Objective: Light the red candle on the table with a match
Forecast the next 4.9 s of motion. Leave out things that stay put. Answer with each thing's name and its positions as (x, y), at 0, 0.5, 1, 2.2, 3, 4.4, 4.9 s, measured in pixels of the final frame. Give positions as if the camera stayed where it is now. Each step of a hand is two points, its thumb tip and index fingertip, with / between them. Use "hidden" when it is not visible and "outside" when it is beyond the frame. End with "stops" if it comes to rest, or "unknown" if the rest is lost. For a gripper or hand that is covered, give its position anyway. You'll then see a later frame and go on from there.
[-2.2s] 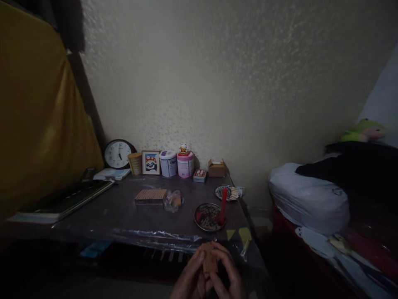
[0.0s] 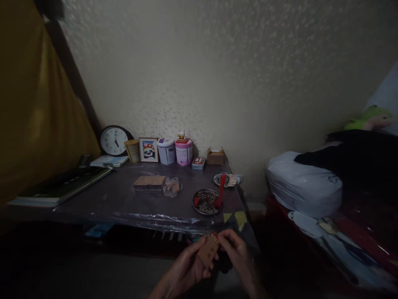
small brown matchbox: (208, 250) (204, 251) (204, 252) (203, 257) (203, 254) (196, 241) (199, 241)
wooden matchstick: hidden hidden hidden hidden (212, 247) (208, 238) (213, 237)
left hand: (205, 237)/(217, 243) (203, 238)/(211, 237) (204, 239)/(211, 235) (207, 242)/(215, 240) (206, 241)/(211, 237) (195, 225)/(200, 230) (200, 227)/(201, 227)
right hand: (218, 234)/(218, 240) (216, 241)/(210, 241) (215, 244)/(209, 244) (215, 246)/(213, 254) (220, 244)/(218, 252) (212, 242)/(209, 245) (211, 243)/(215, 249)

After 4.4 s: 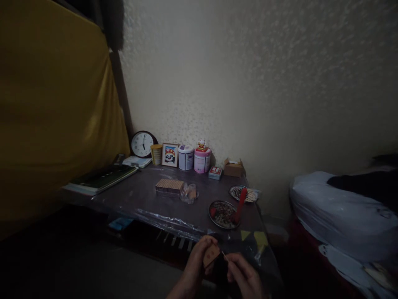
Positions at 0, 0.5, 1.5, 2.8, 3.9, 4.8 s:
small brown matchbox: (211, 255) (214, 255) (219, 257) (226, 253) (228, 255) (229, 252)
wooden matchstick: (224, 255) (230, 255) hidden (248, 254) (239, 253) (238, 250)
left hand: (212, 238)/(216, 244) (217, 241)/(217, 240) (222, 244)/(220, 248) (223, 258)/(226, 246) (226, 261)/(227, 250) (225, 259)/(226, 250)
right hand: (229, 260)/(224, 263) (228, 260)/(231, 268) (216, 272)/(218, 277) (253, 252)/(251, 247) (245, 261)/(239, 256) (245, 258)/(239, 253)

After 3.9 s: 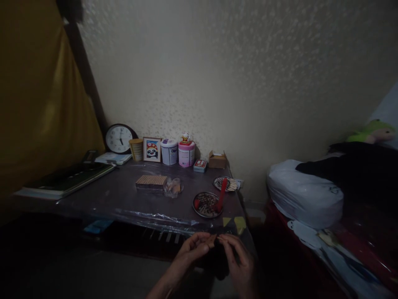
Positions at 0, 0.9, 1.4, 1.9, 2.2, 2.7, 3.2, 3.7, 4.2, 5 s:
small brown matchbox: (210, 241) (211, 238) (210, 240) (209, 239) (207, 237) (206, 240) (206, 238) (209, 240) (210, 243) (208, 228)
wooden matchstick: (220, 238) (219, 235) (219, 236) (218, 237) (216, 233) (218, 234) (228, 228) (219, 233) (228, 236) hidden
left hand: (207, 246)/(209, 236) (207, 245)/(209, 237) (208, 244)/(208, 237) (206, 242)/(208, 237) (205, 240)/(206, 239) (202, 243)/(205, 240) (204, 241)/(205, 238) (205, 243)/(208, 239) (207, 244)/(209, 239) (201, 234)/(204, 231)
right hand: (225, 244)/(220, 240) (225, 241)/(220, 237) (223, 241)/(221, 237) (223, 243)/(219, 238) (224, 240)/(220, 239) (226, 243)/(220, 241) (234, 230)/(230, 229) (226, 240)/(224, 240) (233, 238)/(227, 235) unknown

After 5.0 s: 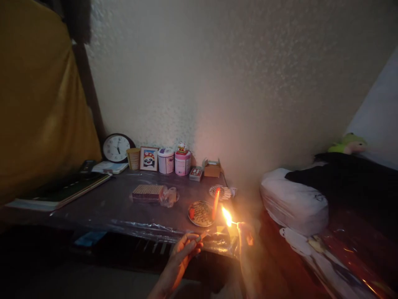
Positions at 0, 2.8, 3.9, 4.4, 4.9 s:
small brown matchbox: (201, 237) (205, 257) stops
wooden matchstick: hidden (238, 206) (226, 188) stops
left hand: (195, 242)/(198, 240) (202, 258)/(204, 257) stops

